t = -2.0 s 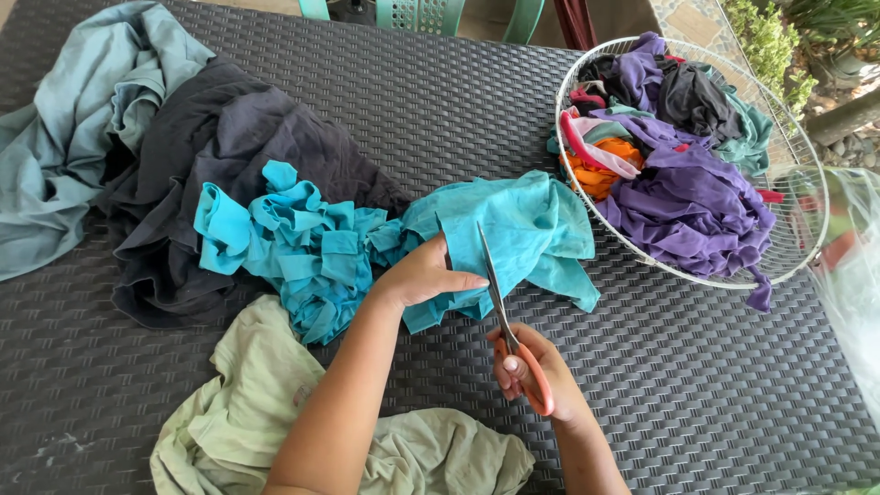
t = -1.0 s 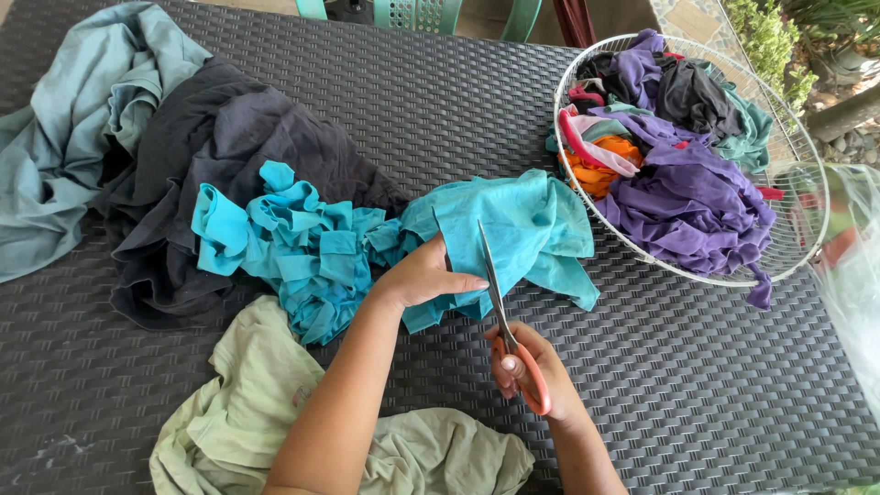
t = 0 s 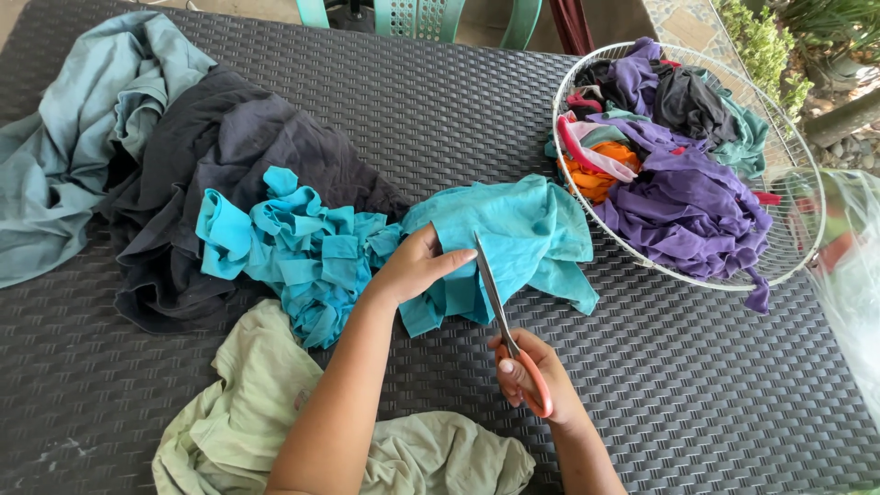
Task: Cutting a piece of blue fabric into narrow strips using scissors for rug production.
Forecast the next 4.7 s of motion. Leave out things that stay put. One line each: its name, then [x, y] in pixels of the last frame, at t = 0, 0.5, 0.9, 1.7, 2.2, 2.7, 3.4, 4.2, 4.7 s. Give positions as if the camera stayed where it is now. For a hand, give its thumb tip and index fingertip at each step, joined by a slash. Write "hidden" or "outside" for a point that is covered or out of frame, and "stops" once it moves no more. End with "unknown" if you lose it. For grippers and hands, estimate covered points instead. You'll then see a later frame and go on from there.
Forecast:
orange-handled scissors: [507, 340] [507, 336] [505, 334] [508, 345] [505, 336] [500, 323] stops
left hand: [471, 259]/[473, 233] [474, 277]/[475, 217] [474, 279]/[472, 211] [469, 252]/[470, 236] [471, 267]/[474, 223] [476, 273]/[472, 212] [480, 280]/[470, 209] [456, 243]/[461, 214] [466, 265]/[469, 211]
right hand: [502, 363]/[492, 346] [506, 359]/[491, 342] [505, 357]/[489, 338] [505, 370]/[491, 353] [506, 358]/[487, 343] [499, 343]/[483, 328] stops

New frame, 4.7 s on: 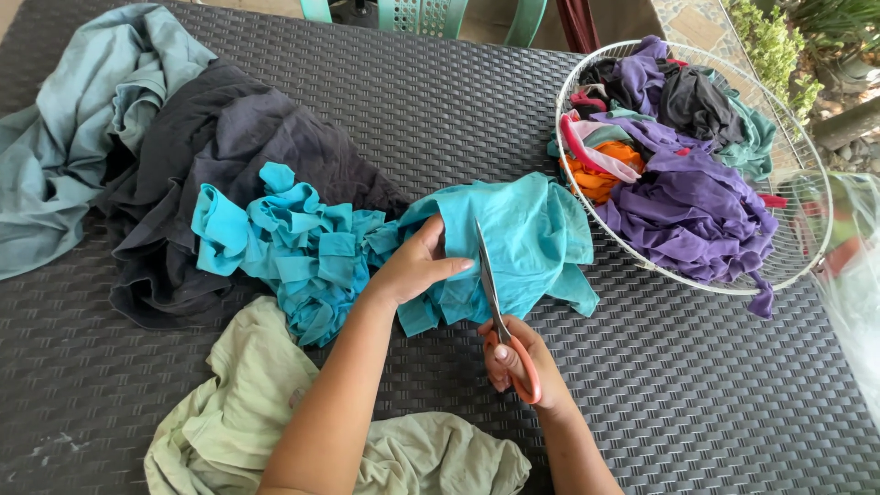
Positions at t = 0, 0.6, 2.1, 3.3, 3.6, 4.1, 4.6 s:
left hand: [470, 266]/[473, 212] [473, 271]/[472, 209] [457, 246]/[457, 219] [466, 266]/[464, 214] [467, 269]/[464, 214] [465, 271]/[462, 215] [460, 262]/[455, 209]

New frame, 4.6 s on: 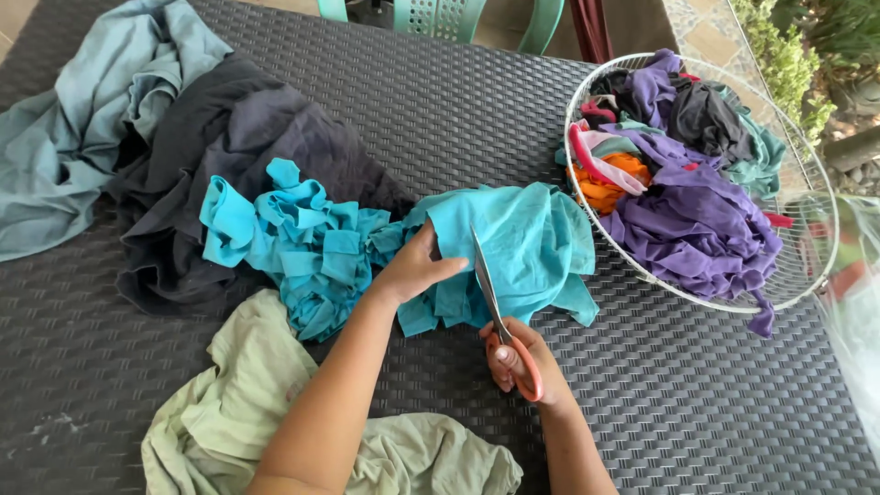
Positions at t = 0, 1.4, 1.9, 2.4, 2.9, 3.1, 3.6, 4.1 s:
orange-handled scissors: [502, 330] [502, 332] [500, 330] [500, 329] [505, 330] [504, 342] [570, 367] [542, 332]
turquoise blue fabric piece: [502, 252] [501, 253] [500, 252] [502, 252] [503, 253] [504, 256] [504, 255] [501, 225]
left hand: [462, 266]/[459, 213] [472, 275]/[468, 218] [476, 279]/[469, 214] [475, 280]/[469, 213] [471, 267]/[468, 219] [431, 226]/[446, 248] [459, 239]/[481, 224] [462, 248]/[463, 223]
right hand: [500, 349]/[484, 337] [503, 352]/[483, 336] [503, 350]/[481, 336] [499, 348]/[483, 335] [497, 353]/[488, 338] [493, 373]/[495, 353] [559, 396]/[574, 375] [539, 344]/[543, 329]

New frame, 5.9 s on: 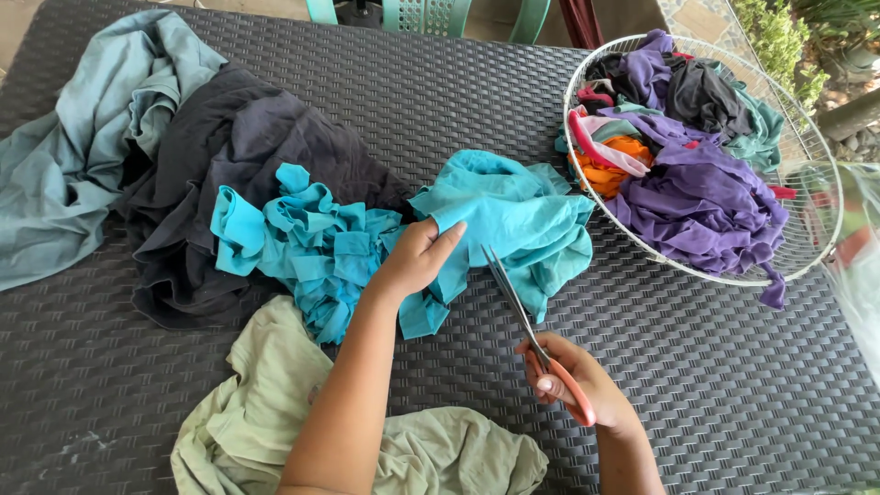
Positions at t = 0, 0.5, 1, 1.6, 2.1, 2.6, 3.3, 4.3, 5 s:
orange-handled scissors: [535, 346] [530, 346] [510, 324] [507, 324] [506, 326] [506, 327] [509, 327] [506, 328] [500, 325]
left hand: [464, 231]/[471, 223] [466, 250]/[475, 223] [473, 273]/[475, 218] [474, 271]/[473, 215] [468, 266]/[469, 217] [465, 267]/[469, 215] [464, 273]/[472, 218] [461, 250]/[460, 208] [466, 261]/[464, 209]
right hand: [537, 382]/[520, 351] [529, 378]/[512, 350] [513, 351]/[492, 328] [508, 349]/[488, 327] [512, 351]/[486, 329] [510, 355]/[487, 333] [513, 352]/[492, 335] [502, 350]/[491, 334] [500, 348]/[483, 329]

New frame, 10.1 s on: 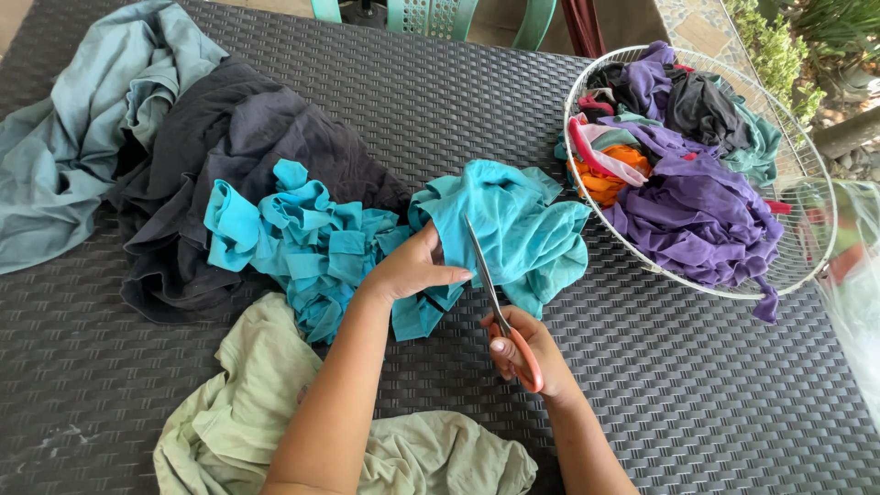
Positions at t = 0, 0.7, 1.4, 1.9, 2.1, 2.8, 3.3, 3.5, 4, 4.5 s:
orange-handled scissors: [500, 322] [530, 327] [519, 325] [531, 354] [534, 343] [506, 334] [494, 317] stops
left hand: [466, 276]/[467, 208] [424, 203]/[438, 202] [452, 229]/[464, 217] [457, 234]/[466, 219] [451, 226]/[460, 231] [466, 273]/[471, 232] [463, 269]/[462, 212] [464, 267]/[463, 213] stops
right hand: [493, 341]/[484, 326] [522, 362]/[519, 333] [507, 352]/[512, 327] [540, 389]/[521, 364] [548, 377]/[521, 354] [510, 359]/[488, 338] [494, 341]/[477, 320] [491, 334]/[470, 316] [496, 343]/[472, 321] [487, 342]/[476, 315]

